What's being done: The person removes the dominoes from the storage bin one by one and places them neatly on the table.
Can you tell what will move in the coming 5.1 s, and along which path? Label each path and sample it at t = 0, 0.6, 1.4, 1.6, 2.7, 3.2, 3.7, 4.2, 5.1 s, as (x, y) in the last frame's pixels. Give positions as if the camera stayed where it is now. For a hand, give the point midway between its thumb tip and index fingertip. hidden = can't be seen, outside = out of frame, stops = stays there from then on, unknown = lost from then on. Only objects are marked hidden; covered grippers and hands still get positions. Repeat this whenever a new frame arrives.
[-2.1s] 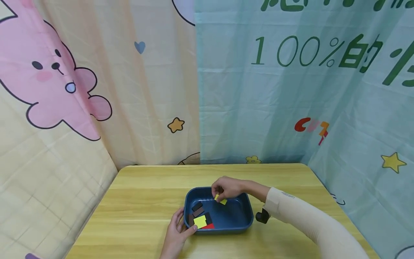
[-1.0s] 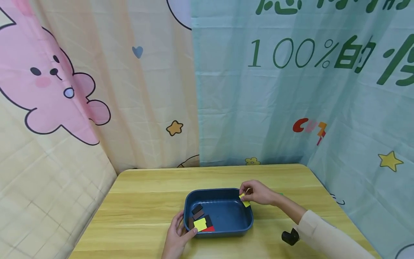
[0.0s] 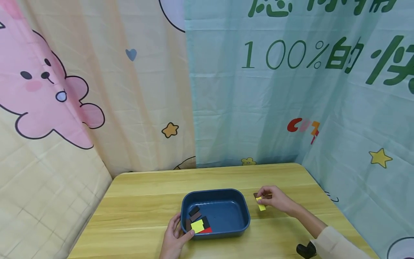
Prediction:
yellow domino: (261, 204) (273, 206) (280, 200) (282, 200) (286, 197) (286, 196) stops
right hand: (257, 201) (268, 203) (277, 198) (279, 196) (283, 194) (284, 193) (279, 187) (264, 182) (247, 186)

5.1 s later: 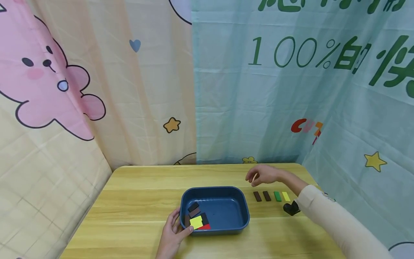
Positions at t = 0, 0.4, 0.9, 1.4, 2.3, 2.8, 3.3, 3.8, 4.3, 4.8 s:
brown domino: (195, 212) (195, 212) (195, 212) (195, 212) (195, 212) (194, 213) (194, 214) (195, 210) (202, 202) (212, 196)
right hand: (248, 184) (238, 191) (219, 193) (205, 205) (192, 212) (194, 214) (194, 215) (196, 210) (203, 203) (213, 198)

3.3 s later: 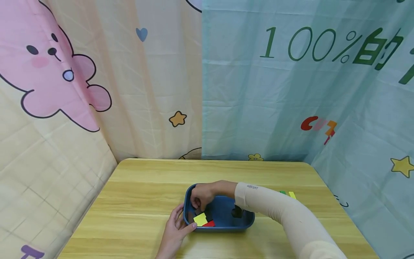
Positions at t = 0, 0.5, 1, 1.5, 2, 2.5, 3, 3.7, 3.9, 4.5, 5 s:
brown domino: (198, 211) (199, 207) (207, 200) (217, 195) (232, 190) (250, 186) (263, 191) (270, 207) (270, 210) stops
right hand: (198, 211) (200, 207) (208, 201) (218, 196) (232, 190) (250, 188) (264, 194) (266, 206) (266, 210) stops

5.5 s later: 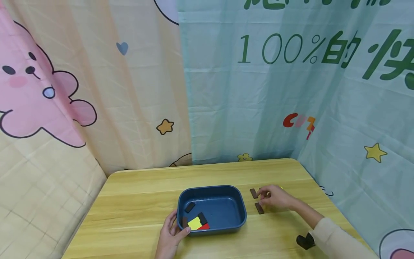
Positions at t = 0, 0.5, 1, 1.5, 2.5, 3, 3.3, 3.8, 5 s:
yellow domino: (193, 221) (193, 221) (193, 221) (193, 221) (193, 221) (193, 221) (193, 221) (192, 223) (196, 209)
right hand: (257, 201) (248, 193) (235, 191) (222, 193) (198, 201) (190, 211) (188, 221) (190, 225) (193, 211)

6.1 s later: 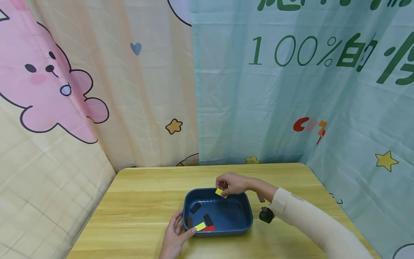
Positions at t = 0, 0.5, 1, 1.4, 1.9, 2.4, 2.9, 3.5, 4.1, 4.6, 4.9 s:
yellow domino: (221, 194) (236, 189) (249, 192) (259, 196) (271, 205) (275, 210) stops
right hand: (219, 195) (234, 190) (247, 193) (257, 196) (270, 205) (274, 212) (275, 212) (273, 210) (267, 203) (254, 197) (246, 194)

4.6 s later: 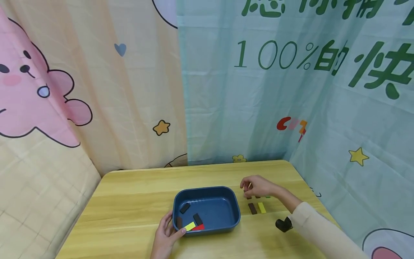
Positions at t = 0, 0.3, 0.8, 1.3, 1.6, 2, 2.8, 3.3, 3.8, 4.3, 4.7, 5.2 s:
yellow domino: (190, 227) (190, 227) (190, 227) (190, 227) (190, 227) (190, 227) (190, 227) (189, 224) (190, 221) (191, 215) (199, 209) (210, 201)
right hand: (241, 194) (234, 192) (221, 190) (208, 193) (200, 198) (193, 205) (185, 223) (186, 228) (188, 225) (189, 219) (197, 213) (207, 204)

